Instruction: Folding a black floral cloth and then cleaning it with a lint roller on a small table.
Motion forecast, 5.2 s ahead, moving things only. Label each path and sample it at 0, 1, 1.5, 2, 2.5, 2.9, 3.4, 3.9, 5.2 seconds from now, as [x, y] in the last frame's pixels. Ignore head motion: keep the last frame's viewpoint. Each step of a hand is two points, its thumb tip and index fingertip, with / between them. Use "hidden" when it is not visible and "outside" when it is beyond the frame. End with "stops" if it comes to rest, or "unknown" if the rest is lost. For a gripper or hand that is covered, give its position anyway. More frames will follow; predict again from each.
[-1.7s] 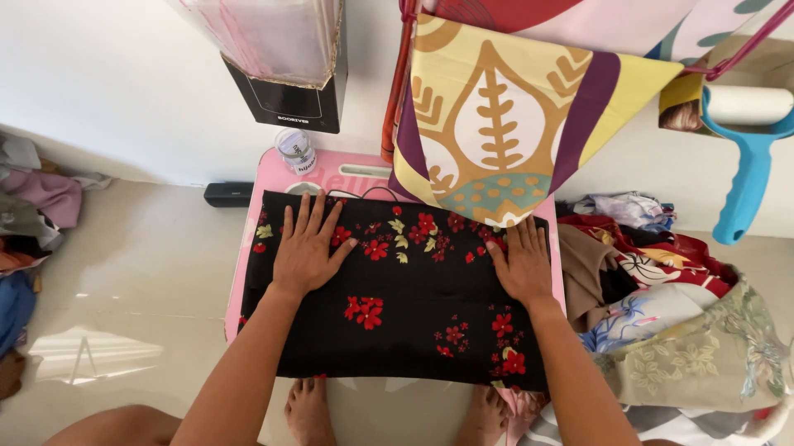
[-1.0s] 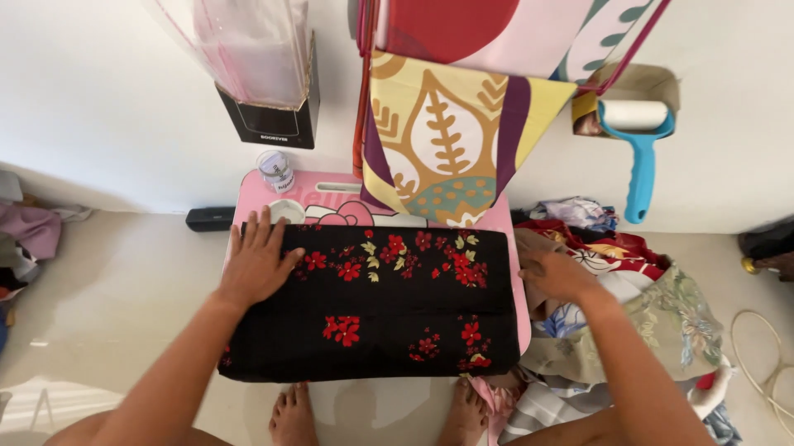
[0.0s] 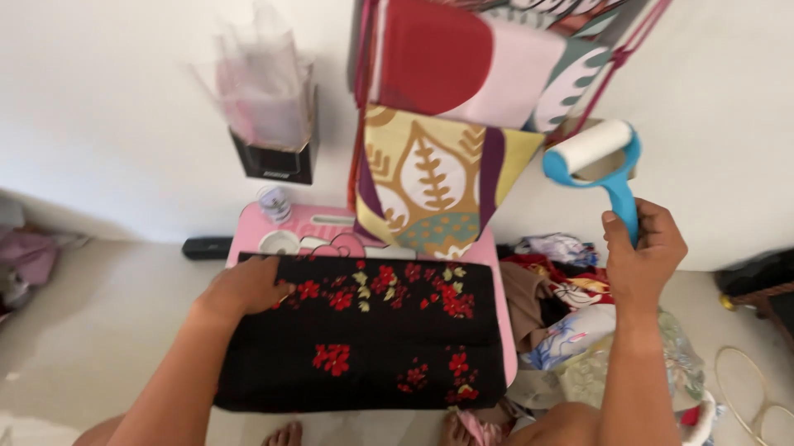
blue lint roller: [604, 173] [451, 270] [282, 248] [386, 258] [414, 273] [289, 282] [490, 299] [460, 275] [402, 311]
left hand: [292, 289]/[273, 267] [375, 347]/[367, 320] [345, 292]/[335, 281] [235, 243]/[222, 237] [244, 300]/[231, 283] [231, 298]/[227, 293] [227, 300]/[224, 289] [266, 256]/[250, 225] [265, 279]/[240, 235]
right hand: [605, 218]/[623, 207] [475, 277]/[471, 260] [301, 265]/[300, 243] [408, 262]/[404, 244] [437, 280]/[433, 261] [319, 288]/[311, 269] [513, 315]/[516, 297] [463, 295]/[478, 284] [399, 335]/[414, 322]

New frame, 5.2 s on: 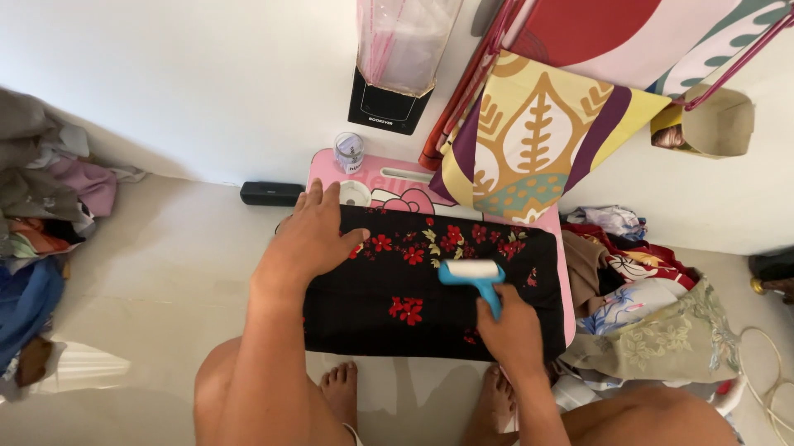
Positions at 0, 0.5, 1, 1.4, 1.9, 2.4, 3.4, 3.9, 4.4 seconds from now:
blue lint roller: [476, 278] [419, 273] [381, 243] [342, 210] [331, 253] [341, 280] [500, 275] [539, 289] [512, 263]
left hand: [361, 234]/[331, 186] [348, 223]/[318, 176] [333, 214]/[298, 170] [332, 214]/[302, 167] [333, 212]/[302, 163] [342, 213]/[316, 166] [393, 282]/[390, 266] [398, 282]/[391, 261] [322, 269]/[318, 257]
right hand: [480, 301]/[491, 290] [414, 300]/[428, 281] [374, 272]/[389, 253] [324, 247]/[338, 236] [304, 275]/[322, 265] [354, 307]/[361, 275] [521, 295]/[525, 286] [568, 307]/[568, 293] [536, 279]/[538, 262]

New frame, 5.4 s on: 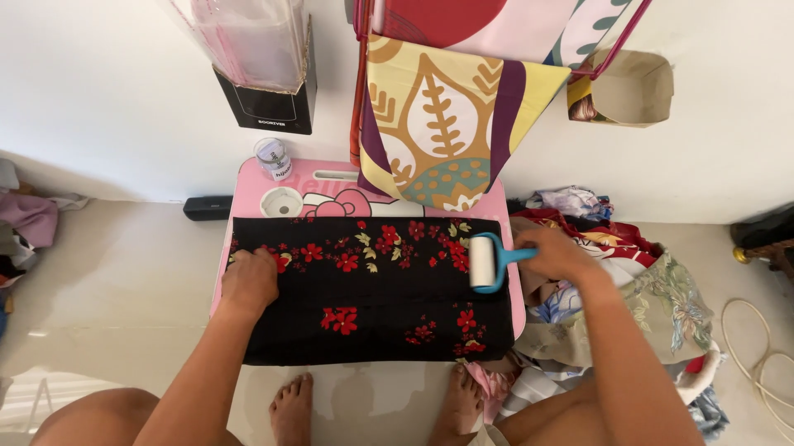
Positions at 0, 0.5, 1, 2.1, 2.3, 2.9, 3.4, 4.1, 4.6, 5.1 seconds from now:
blue lint roller: [495, 260] [478, 242] [397, 251] [257, 260] [256, 257] [331, 228] [493, 241] [395, 268] [505, 278] [661, 119]
left hand: [261, 263]/[255, 259] [266, 275]/[250, 263] [246, 269]/[229, 259] [238, 220]/[215, 177] [238, 211]/[219, 177] [264, 253]/[261, 250] [264, 256]/[262, 250] [259, 265]/[258, 252] [257, 272]/[257, 263] [257, 278]/[250, 269]
right hand: [521, 267]/[515, 253] [501, 252]/[498, 237] [423, 259]/[418, 243] [280, 263]/[276, 245] [278, 258]/[274, 240] [354, 231]/[348, 216] [518, 250]/[514, 234] [423, 276]/[418, 262] [548, 286]/[539, 271] [666, 164]/[676, 151]

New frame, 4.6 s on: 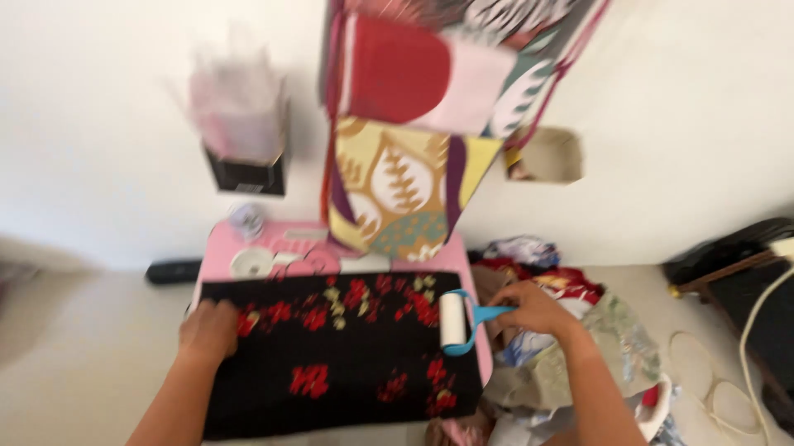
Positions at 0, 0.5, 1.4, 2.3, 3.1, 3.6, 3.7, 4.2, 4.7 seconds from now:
black floral cloth: [341, 353] [341, 353] [341, 353] [341, 353] [347, 323] [354, 329] [354, 327] stops
blue lint roller: [466, 318] [571, 178] [550, 182] stops
left hand: [226, 328]/[226, 319] [225, 335]/[218, 326] [221, 334]/[214, 319] [287, 300]/[265, 273] [231, 323]/[181, 308] [236, 412]/[221, 403] [225, 422]/[223, 414] [188, 422]/[183, 403] [191, 426]/[195, 399]
right hand: [504, 323]/[495, 309] [578, 212]/[584, 202] [572, 221]/[610, 207] [420, 303]/[434, 276] [466, 316]/[506, 303] [459, 375]/[474, 359] [470, 387]/[475, 368] [489, 382]/[493, 377] [495, 384]/[493, 366]

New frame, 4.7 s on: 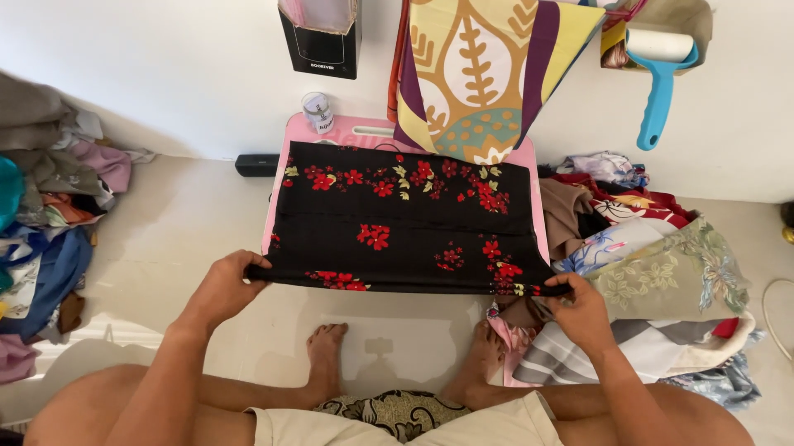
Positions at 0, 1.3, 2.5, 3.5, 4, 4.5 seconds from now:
black floral cloth: [407, 223] [403, 215] [398, 205] [401, 225] stops
left hand: [263, 287]/[266, 268] [296, 171]/[294, 174] [322, 179]/[318, 163] [378, 190]/[380, 177] [381, 188]/[379, 185] [396, 188]/[394, 179]
right hand: [547, 302]/[547, 285] [523, 193]/[529, 195] [477, 200]/[485, 191] [453, 204]/[450, 195] [450, 204]/[450, 200] [450, 198]/[451, 194]

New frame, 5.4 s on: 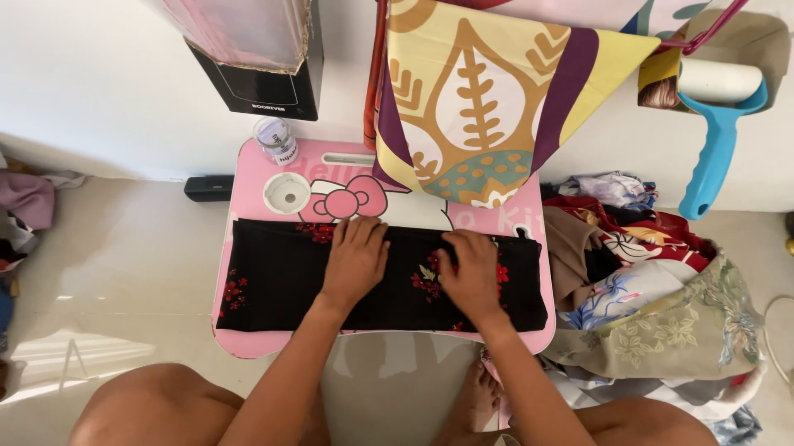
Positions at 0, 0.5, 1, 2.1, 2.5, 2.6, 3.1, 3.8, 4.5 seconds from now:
left hand: [388, 243]/[385, 223] [374, 231]/[371, 228] [387, 241]/[385, 232] [418, 270]/[409, 234] [419, 270]/[411, 234] [415, 268]/[411, 233] [374, 254]/[373, 219] [271, 218]/[238, 192] [407, 288]/[399, 245]
right hand: [437, 252]/[439, 238] [450, 239]/[452, 238] [453, 238]/[454, 236] [485, 267]/[501, 235] [443, 267]/[462, 228] [420, 271]/[430, 233] [409, 271]/[422, 230] [408, 269]/[422, 230] [428, 269]/[438, 230]

